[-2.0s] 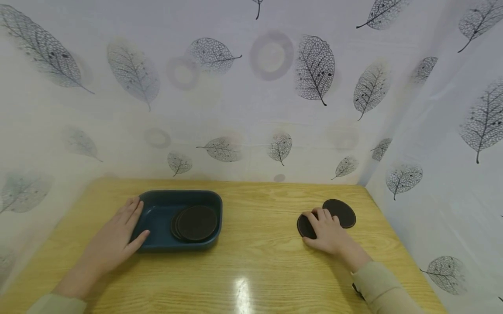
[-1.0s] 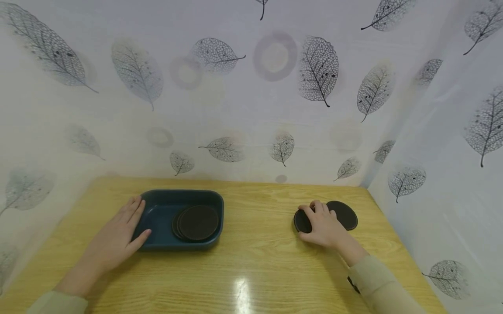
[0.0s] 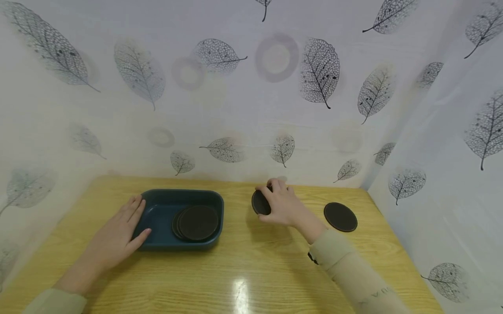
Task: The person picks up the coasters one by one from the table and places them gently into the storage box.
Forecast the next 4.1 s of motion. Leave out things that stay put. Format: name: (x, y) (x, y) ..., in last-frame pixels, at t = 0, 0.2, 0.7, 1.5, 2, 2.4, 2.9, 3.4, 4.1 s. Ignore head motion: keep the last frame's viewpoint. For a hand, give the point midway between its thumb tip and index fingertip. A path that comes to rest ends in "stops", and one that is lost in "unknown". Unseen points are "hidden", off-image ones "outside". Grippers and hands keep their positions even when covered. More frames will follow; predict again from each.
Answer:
round black coaster: (266, 201) (254, 201) (229, 203) (198, 212) (193, 220) stops
right hand: (257, 202) (245, 201) (220, 204) (186, 213) (180, 220) (179, 220) (199, 213) (224, 204) (264, 201)

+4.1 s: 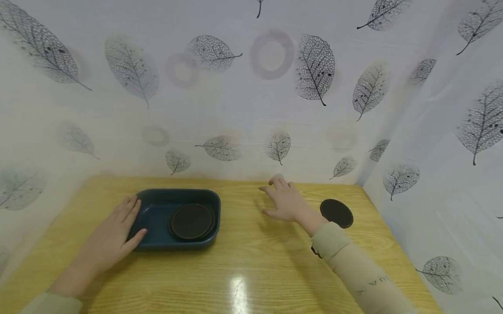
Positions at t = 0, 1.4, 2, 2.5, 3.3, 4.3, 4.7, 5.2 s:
round black coaster: (336, 213) (336, 213) (335, 210) (334, 209) (333, 210) (306, 199) (290, 194) (271, 191)
right hand: (260, 199) (318, 202) (323, 206) (323, 206) (322, 207) (296, 196) (281, 192) (260, 192)

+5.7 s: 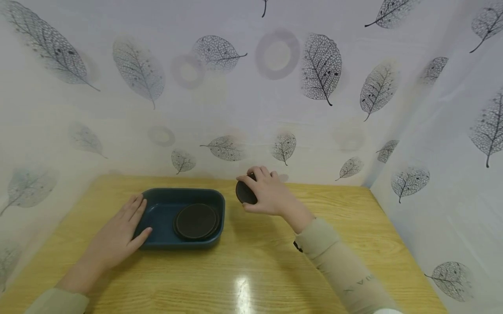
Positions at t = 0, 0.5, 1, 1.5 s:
round black coaster: (250, 191) (228, 195) (210, 206) (199, 216)
right hand: (239, 192) (217, 198) (198, 210) (184, 218)

